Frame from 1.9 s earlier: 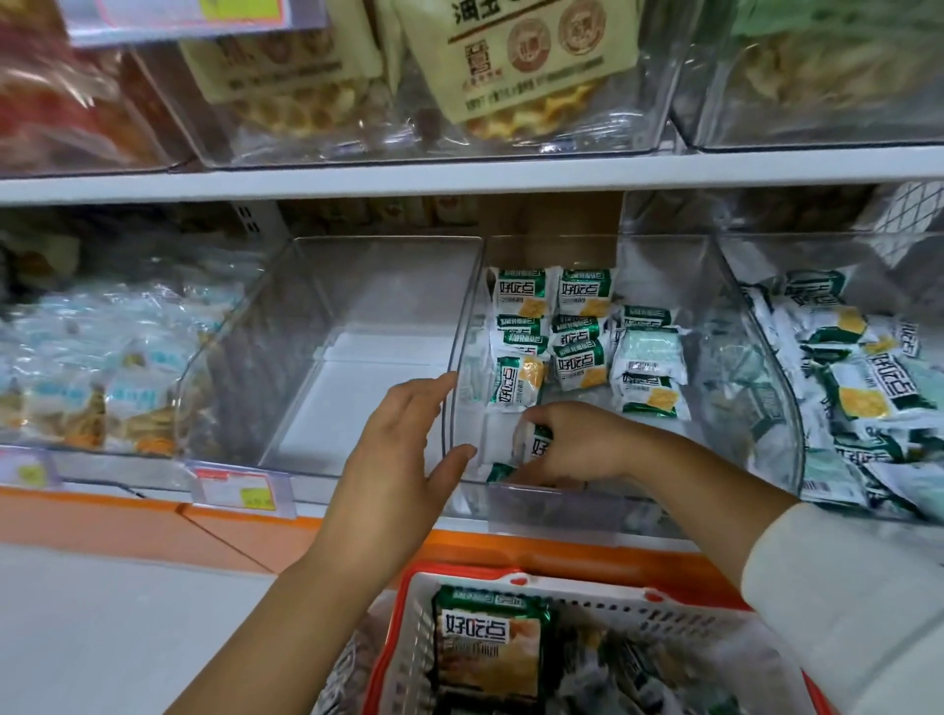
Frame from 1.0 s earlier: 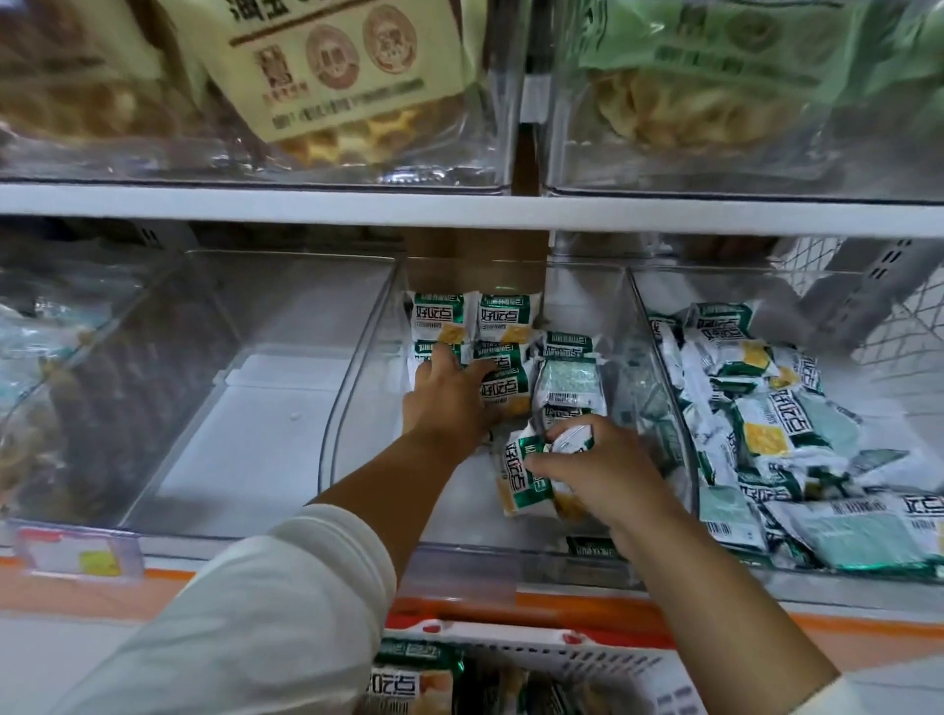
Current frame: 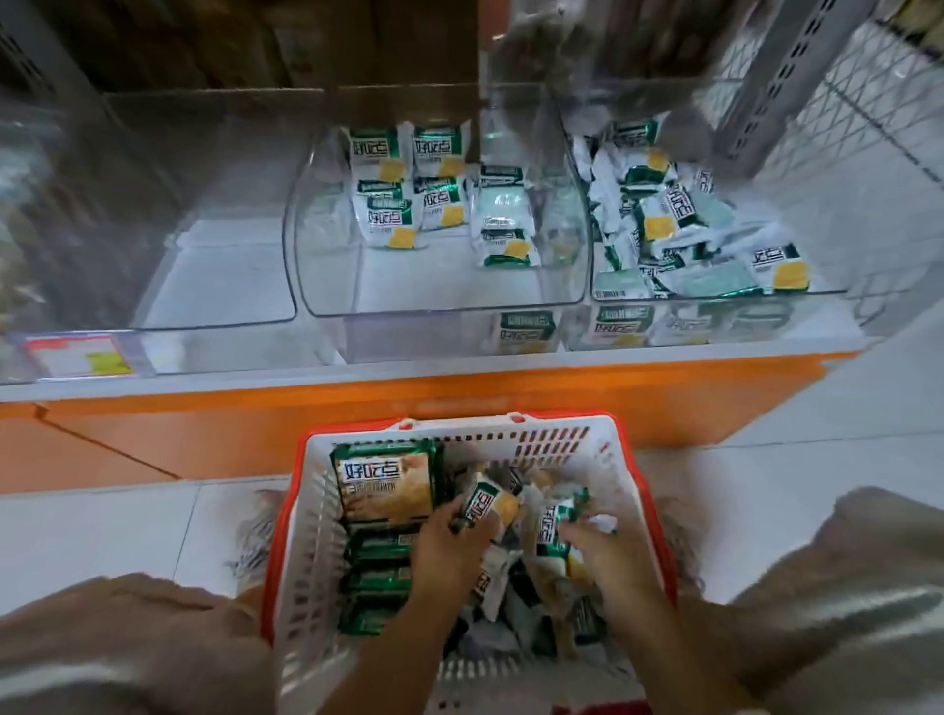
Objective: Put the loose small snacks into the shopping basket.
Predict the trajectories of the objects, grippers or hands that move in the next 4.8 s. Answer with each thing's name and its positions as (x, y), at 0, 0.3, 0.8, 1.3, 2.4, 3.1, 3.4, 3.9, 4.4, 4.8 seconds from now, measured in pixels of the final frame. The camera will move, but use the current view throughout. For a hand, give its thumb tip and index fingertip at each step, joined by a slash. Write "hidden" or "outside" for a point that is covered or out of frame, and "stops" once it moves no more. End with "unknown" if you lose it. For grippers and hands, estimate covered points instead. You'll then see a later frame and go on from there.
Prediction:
green-white snack packet: (485, 506) (494, 489) hidden hidden hidden hidden hidden hidden hidden hidden
bunch of green-white snack packets: (504, 230) (504, 230) (504, 230) (490, 217) (421, 268) (477, 224) (541, 488) hidden hidden hidden
bunch of green-white snack packets: hidden hidden hidden hidden (381, 204) (381, 204) (381, 204) (381, 204) (392, 211) (402, 217)
bunch of green-white snack packets: hidden hidden hidden hidden (468, 203) (468, 203) (468, 203) (468, 203) (459, 203) (466, 235)
left hand: (497, 506)/(470, 501) (506, 520)/(485, 487) (420, 336)/(440, 303) (314, 248)/(292, 200) (309, 252)/(293, 199) (318, 283)/(294, 221) (448, 500)/(463, 452) (450, 372)/(467, 343) (414, 193)/(366, 139) (430, 211)/(388, 152)
right hand: (551, 514)/(576, 510) (562, 508)/(579, 512) (545, 384)/(537, 365) (452, 247)/(486, 167) (388, 277)/(383, 210) (422, 243)/(436, 150) (517, 538)/(531, 478) (536, 370)/(517, 356) (454, 192)/(444, 106) (460, 240)/(460, 157)

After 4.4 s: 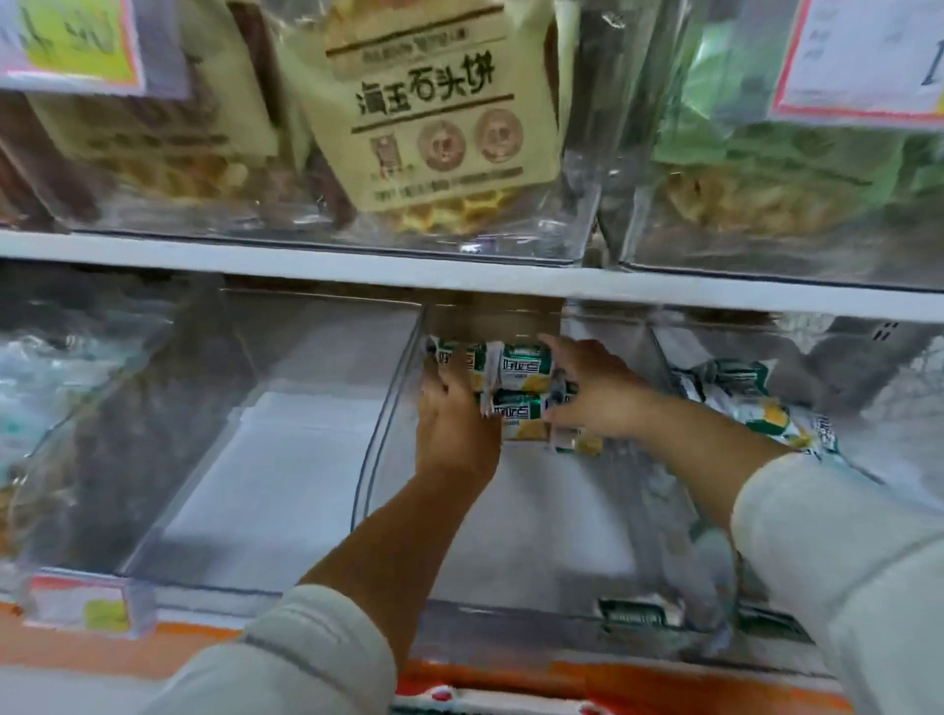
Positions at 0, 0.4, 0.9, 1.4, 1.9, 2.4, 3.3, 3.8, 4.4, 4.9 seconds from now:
bunch of green-white snack packets: (467, 420) (478, 430) (492, 444) (445, 471) (412, 563) outside hidden hidden hidden hidden
bunch of green-white snack packets: (538, 417) (540, 446) (533, 502) (539, 512) (534, 468) outside hidden hidden hidden hidden
bunch of green-white snack packets: hidden hidden hidden hidden hidden (589, 572) (589, 572) (583, 545) (568, 559) (602, 506)
bunch of green-white snack packets: (494, 366) (494, 366) (494, 366) (494, 366) (494, 366) (494, 366) (494, 366) (494, 366) (494, 366) (521, 400)
left hand: (496, 410)/(455, 351) (507, 423)/(472, 360) (504, 481)/(471, 429) (491, 500)/(417, 421) (454, 595)/(390, 505) outside (449, 619)/(466, 556) (456, 625)/(465, 597) (473, 606)/(486, 563) (524, 413)/(497, 367)
right hand: (539, 414)/(537, 328) (538, 463)/(544, 369) (538, 531)/(525, 435) (538, 563)/(525, 492) (515, 516)/(527, 452) outside (616, 562)/(584, 536) (573, 586)/(565, 525) (566, 584)/(529, 537) (584, 489)/(591, 443)

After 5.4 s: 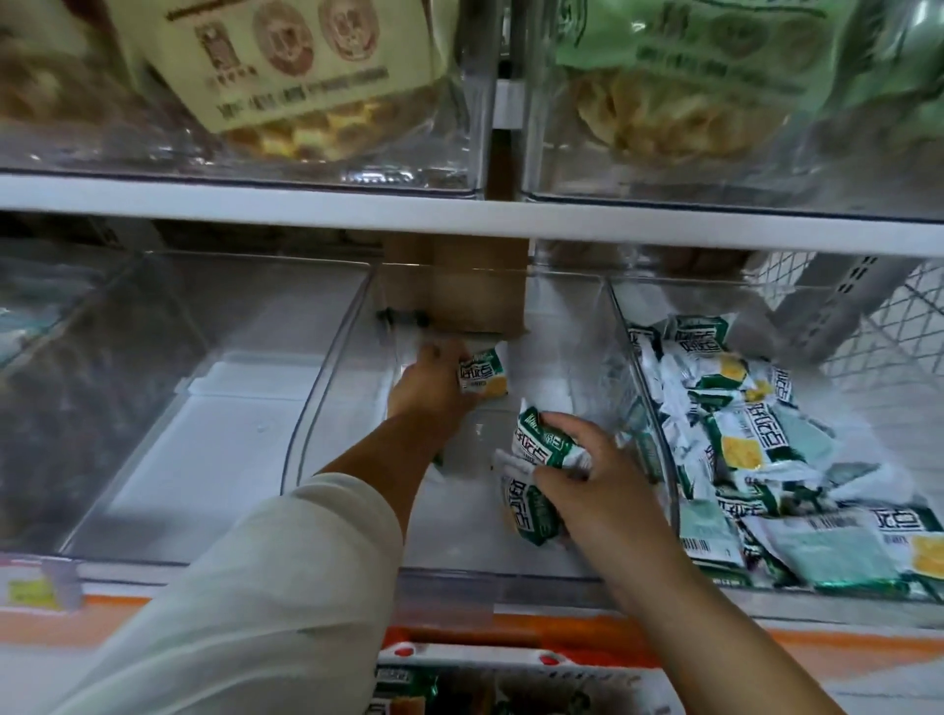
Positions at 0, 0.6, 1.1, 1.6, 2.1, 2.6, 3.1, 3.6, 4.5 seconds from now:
bunch of green-white snack packets: (538, 469) (532, 484) (538, 462) outside outside hidden hidden hidden hidden
bunch of green-white snack packets: (475, 374) (451, 452) (447, 428) outside outside hidden hidden hidden hidden
bunch of green-white snack packets: hidden hidden (717, 383) (717, 383) (717, 383) (705, 381) (693, 378) (703, 373) (715, 493)
bunch of green-white snack packets: (844, 548) (844, 548) (844, 548) (844, 548) (844, 548) (844, 548) (797, 530) (766, 463) outside
left hand: (491, 391)/(463, 357) (478, 471)/(441, 432) (481, 444)/(446, 433) outside outside (859, 528)/(885, 431) (680, 411)/(700, 320) (723, 365)/(724, 301) (743, 528)/(729, 446)
right hand: (523, 460)/(533, 412) (523, 468)/(528, 416) (535, 452)/(537, 393) outside outside outside/(918, 482) (801, 549)/(804, 487) (737, 510)/(764, 385) (920, 698)/outside

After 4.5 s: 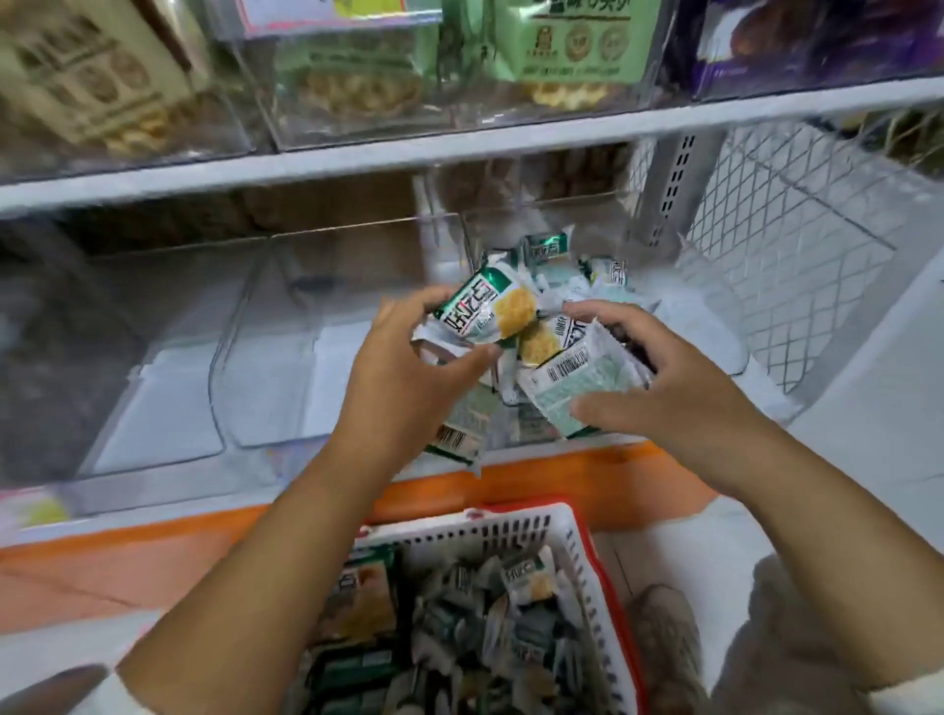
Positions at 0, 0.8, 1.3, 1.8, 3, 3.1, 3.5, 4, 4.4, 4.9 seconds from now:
bunch of green-white snack packets: (475, 327) (468, 664) hidden hidden hidden hidden hidden hidden hidden hidden
bunch of green-white snack packets: (578, 372) (532, 679) hidden hidden hidden hidden hidden hidden hidden hidden
bunch of green-white snack packets: hidden hidden hidden (552, 294) (537, 307) (540, 303) (548, 259) (523, 258) (486, 394) (458, 678)
bunch of green-white snack packets: hidden hidden (602, 320) (600, 320) (589, 311) (591, 314) (586, 297) (577, 310) (587, 376) (529, 662)
left hand: (493, 344)/(470, 293) (481, 674)/(461, 618) (524, 343)/(541, 305) (546, 328)/(563, 270) (544, 317)/(548, 290) (550, 300)/(552, 277) (566, 247)/(564, 226) (509, 228)/(512, 233) (458, 354)/(451, 378) (463, 673)/(438, 631)
right hand: (565, 399)/(568, 301) (542, 711)/(533, 653) (642, 344)/(626, 319) (591, 356)/(607, 275) (576, 325)/(583, 278) (574, 340)/(582, 283) (573, 319)/(584, 277) (569, 319)/(581, 271) (573, 366)/(612, 303) (516, 697)/(536, 634)

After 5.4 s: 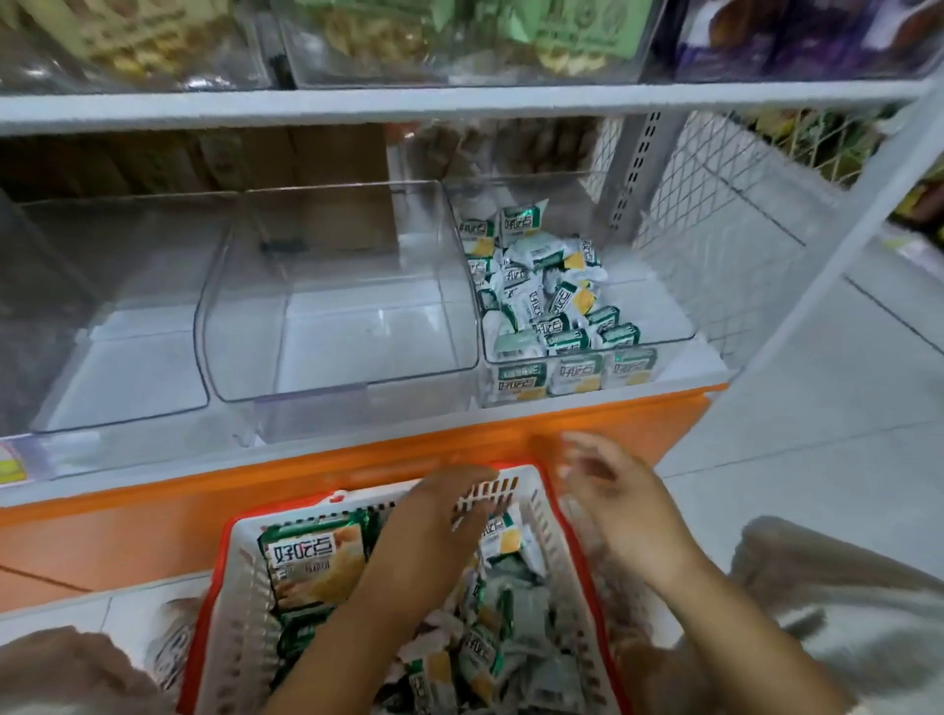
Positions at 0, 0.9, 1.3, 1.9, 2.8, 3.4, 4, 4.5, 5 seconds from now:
bunch of green-white snack packets: (563, 339) (566, 322) (570, 315) (550, 253) (425, 544) (437, 530) hidden hidden hidden
bunch of green-white snack packets: (615, 336) (601, 322) (600, 320) (593, 305) (496, 548) (492, 531) hidden hidden hidden
green-white snack packet: hidden (539, 249) (539, 249) (539, 249) (539, 249) (539, 249) (539, 249) (543, 251) (533, 205)
bunch of green-white snack packets: hidden hidden hidden hidden (568, 300) (568, 300) (568, 300) (543, 305) (583, 282)
left hand: (489, 495)/(502, 466) (572, 351)/(546, 320) (570, 342)/(570, 308) (558, 270)/(549, 220) (421, 536)/(404, 519) (421, 530)/(430, 511) (514, 276)/(529, 234) (550, 278)/(535, 247) (538, 214)/(526, 195)
right hand: (560, 467)/(555, 432) (588, 348)/(584, 295) (584, 342)/(585, 301) (586, 311)/(595, 273) (490, 550)/(509, 514) (532, 522)/(531, 479) (586, 304)/(577, 283) (522, 315)/(530, 280) (565, 281)/(594, 274)

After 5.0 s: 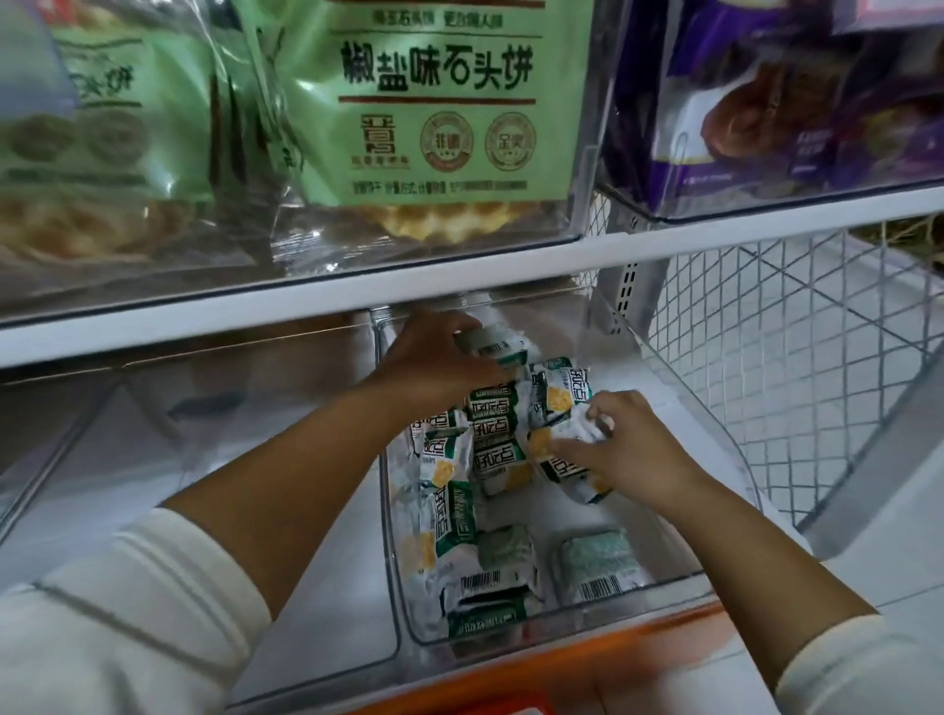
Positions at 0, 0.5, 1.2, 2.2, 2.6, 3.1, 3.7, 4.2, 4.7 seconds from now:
green-white snack packet: (494, 345) (472, 332) (357, 474) outside hidden hidden hidden hidden hidden
bunch of green-white snack packets: (572, 450) (555, 464) (545, 488) outside outside hidden hidden hidden hidden
bunch of green-white snack packets: (447, 501) (447, 501) (447, 501) (447, 501) (447, 501) (447, 501) (458, 499) (410, 467) outside
bunch of green-white snack packets: (491, 572) (491, 572) (491, 572) (491, 572) (491, 572) (491, 572) (556, 545) (582, 511) outside
left hand: (499, 362)/(484, 333) (473, 350)/(479, 334) (338, 520)/(345, 453) outside outside (461, 479)/(468, 426) (460, 460)/(462, 435) (407, 452)/(388, 432) outside
right hand: (548, 445)/(586, 434) (524, 463)/(551, 384) (524, 458)/(521, 391) outside outside (518, 557)/(496, 515) (564, 584)/(527, 508) (582, 535)/(590, 438) outside

